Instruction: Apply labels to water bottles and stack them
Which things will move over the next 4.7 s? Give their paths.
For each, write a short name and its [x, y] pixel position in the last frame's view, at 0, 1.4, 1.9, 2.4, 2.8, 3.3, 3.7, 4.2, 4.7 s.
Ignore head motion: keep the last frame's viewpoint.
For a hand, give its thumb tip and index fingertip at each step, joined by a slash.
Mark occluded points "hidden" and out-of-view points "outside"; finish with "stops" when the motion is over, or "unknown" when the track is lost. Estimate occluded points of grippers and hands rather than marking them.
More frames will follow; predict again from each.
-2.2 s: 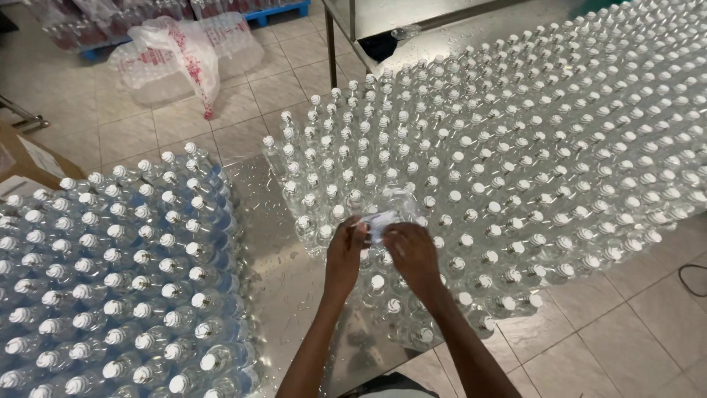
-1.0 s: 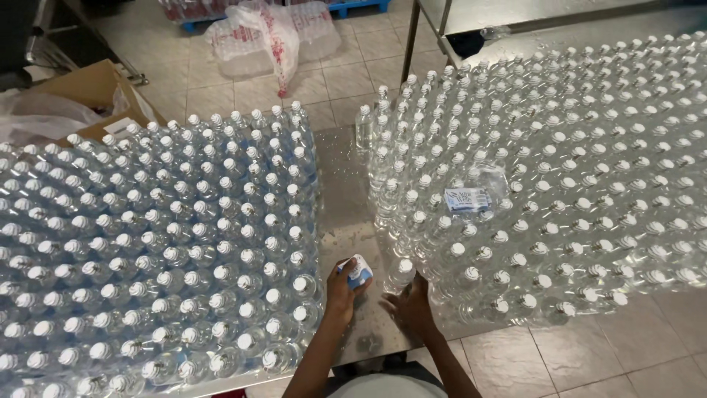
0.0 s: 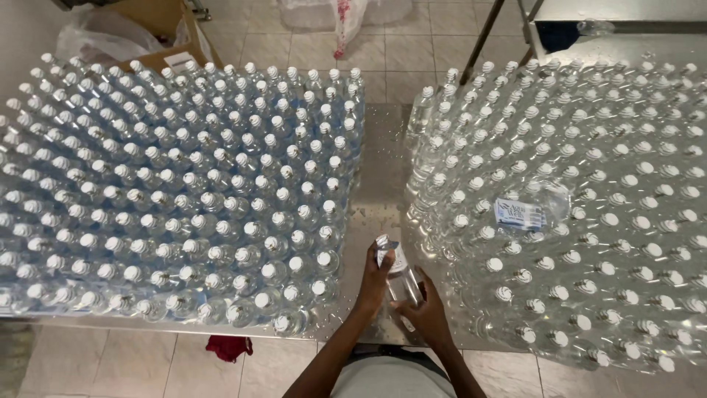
clear water bottle with white cap: [401, 279] [373, 292] [322, 338] hidden hidden hidden hidden hidden hidden
blue and white sleeve label: [390, 256] [366, 317] hidden hidden hidden hidden hidden hidden hidden
clear water bottle with white cap: [421, 111] [421, 111] [421, 111] [421, 111] [421, 111] [421, 111] [421, 111] [417, 117] [388, 170]
blue and white sleeve label: hidden hidden hidden hidden [510, 210] [471, 230] [387, 280] [396, 296] [383, 302]
left hand: [390, 254]/[383, 238] [362, 312]/[374, 291] [339, 361]/[341, 360] [354, 337]/[363, 334] [396, 330]/[403, 318] [402, 280]/[408, 267] [383, 275]/[383, 263] [383, 292]/[384, 283] [374, 288]/[376, 291]
right hand: [394, 303]/[416, 267] [375, 242]/[368, 244] [302, 342]/[300, 323] [441, 246]/[438, 243] [514, 209]/[525, 208] [478, 231]/[476, 229] [390, 268]/[390, 266] [416, 93]/[426, 85] [387, 148]/[394, 133]

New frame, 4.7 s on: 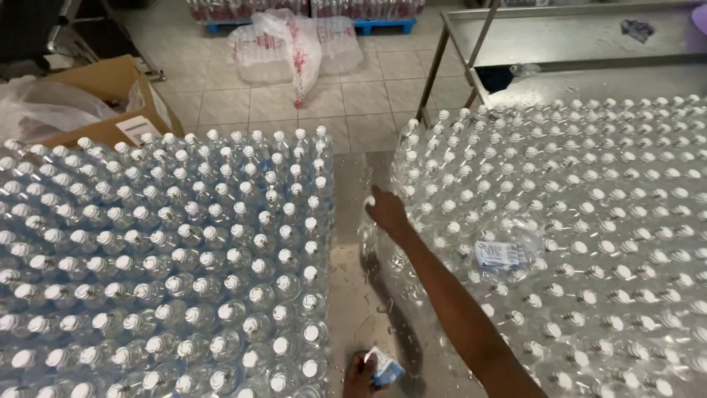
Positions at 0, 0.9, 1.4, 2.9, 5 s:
clear water bottle with white cap: [369, 224] [395, 334] [402, 359] [387, 350] [342, 154]
blue and white sleeve label: [383, 367] [375, 350] [372, 325] [389, 367] [342, 164]
left hand: [373, 354]/[375, 356] [370, 353]/[366, 341] [363, 335]/[360, 336] [387, 328]/[380, 296] [368, 334]/[370, 335]
right hand: [367, 206]/[371, 190] [386, 348]/[395, 330] outside/[422, 366] outside/[407, 337] [344, 138]/[350, 125]

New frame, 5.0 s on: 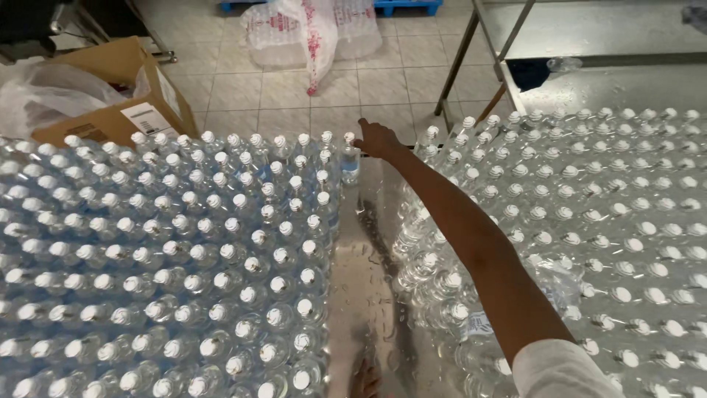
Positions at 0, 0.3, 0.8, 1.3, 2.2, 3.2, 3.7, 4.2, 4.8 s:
clear water bottle with white cap: hidden hidden hidden [400, 259] [392, 270] [396, 325] [412, 375] outside hidden
bunch of clear water bottles: [425, 205] [425, 205] [437, 198] [430, 229] [422, 237] [426, 280] [429, 313] [423, 344] [428, 331]
left hand: [368, 358]/[371, 356] [392, 280]/[384, 260] [407, 180]/[407, 175] [406, 203]/[412, 198] [391, 220]/[404, 212] [384, 280]/[393, 267] [386, 328]/[384, 304] [400, 378]/[389, 347] outside/[394, 376]
right hand: [353, 140]/[362, 124] [408, 128]/[421, 130] [424, 158]/[428, 149] [414, 185]/[416, 177] [400, 200]/[407, 183] [403, 246]/[407, 228] [395, 281]/[394, 264] [391, 330]/[388, 304] outside

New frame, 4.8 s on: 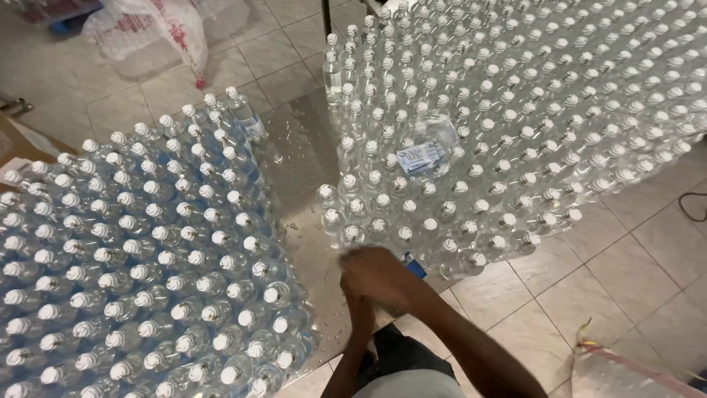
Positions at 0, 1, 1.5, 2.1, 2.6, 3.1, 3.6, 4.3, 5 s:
blue and white sleeve label: [414, 266] [420, 281] [409, 312] [363, 305] [339, 292] [334, 280] [375, 300] [392, 314] [344, 266]
clear water bottle with white cap: hidden [398, 286] [398, 286] [398, 286] [394, 304] [376, 304] [365, 300] [385, 307] [337, 249]
left hand: [366, 282]/[346, 266] [421, 319]/[411, 298] [427, 318]/[399, 281] [377, 320]/[366, 315] [337, 298]/[334, 293] [347, 293]/[336, 280] [363, 320]/[351, 286] [380, 289]/[342, 266] [357, 236]/[303, 215]
right hand: [351, 273]/[351, 273] [451, 293]/[447, 299] [424, 307]/[417, 302] [414, 302]/[408, 287] [384, 314]/[390, 284] [381, 330]/[383, 294] [372, 342]/[375, 277] [406, 343]/[379, 316] [422, 330]/[398, 309]

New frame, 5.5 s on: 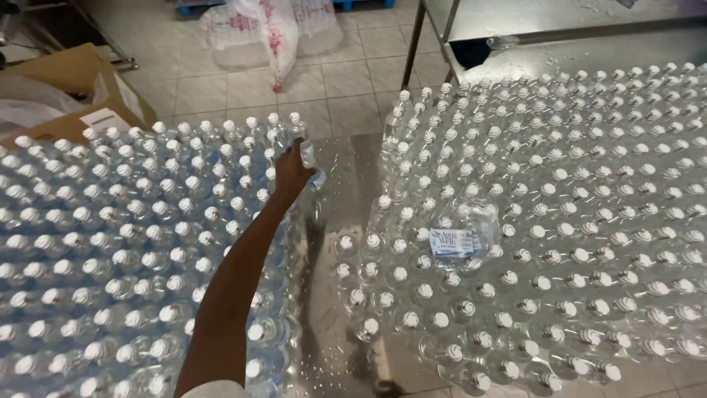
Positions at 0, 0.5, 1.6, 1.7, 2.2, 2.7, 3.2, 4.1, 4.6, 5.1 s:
blue and white sleeve label: [316, 179] hidden [300, 169] stops
clear water bottle with white cap: [312, 166] [306, 155] [297, 158] stops
clear water bottle with white cap: [369, 333] [369, 333] [369, 333] [369, 333] [369, 333] [369, 333] [361, 364] [337, 378] [335, 380] [327, 386]
blue and white sleeve label: hidden hidden [440, 241] [448, 244] [394, 315] [322, 326] [319, 335] [315, 346] [348, 387] outside
left hand: [316, 172]/[302, 141] [300, 156]/[307, 138] [371, 391]/[374, 370] [372, 389]/[377, 369] [396, 328]/[387, 299] [319, 332]/[312, 314] [310, 331]/[311, 327] [313, 360]/[306, 323] outside/[338, 349] [322, 357]/[313, 318]

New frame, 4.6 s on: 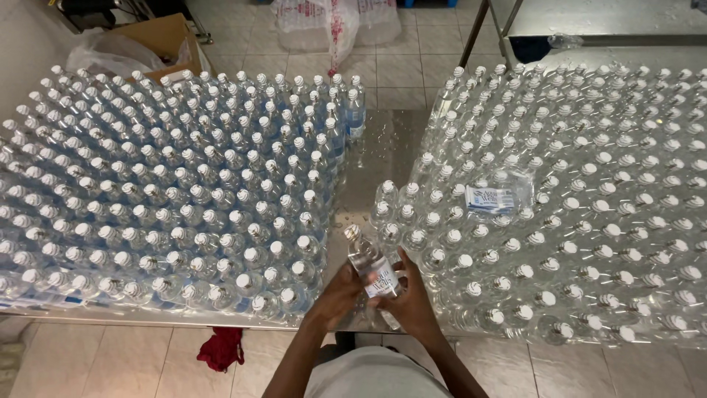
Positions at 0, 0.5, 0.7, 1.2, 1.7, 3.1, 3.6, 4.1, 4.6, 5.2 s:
clear water bottle with white cap: [372, 266] [368, 261] [368, 260] [371, 260] [352, 170] [355, 129] stops
blue and white sleeve label: [381, 281] [377, 285] [379, 288] [379, 288] [350, 188] [355, 140] stops
clear water bottle with white cap: [434, 265] [434, 265] [434, 265] [434, 265] [434, 265] [434, 265] [432, 266] [429, 267] [417, 297] [385, 290]
blue and white sleeve label: hidden hidden hidden hidden hidden [478, 197] [407, 251] [376, 281] [363, 274] [366, 253]
left hand: [378, 275]/[375, 254] [369, 234]/[363, 212] [371, 234]/[365, 215] [378, 236]/[372, 213] [370, 168]/[346, 140] [386, 172]/[384, 148] [402, 261]/[400, 245] [372, 280]/[368, 268] [361, 262]/[365, 260] [355, 250]/[358, 251]
right hand: [369, 301]/[401, 248] [382, 286]/[370, 264] [382, 293]/[373, 266] [383, 295]/[373, 274] [399, 317]/[396, 298] [488, 192]/[493, 194] [402, 262]/[401, 257] [417, 266]/[447, 244] [393, 307]/[433, 281] [386, 317]/[404, 290]

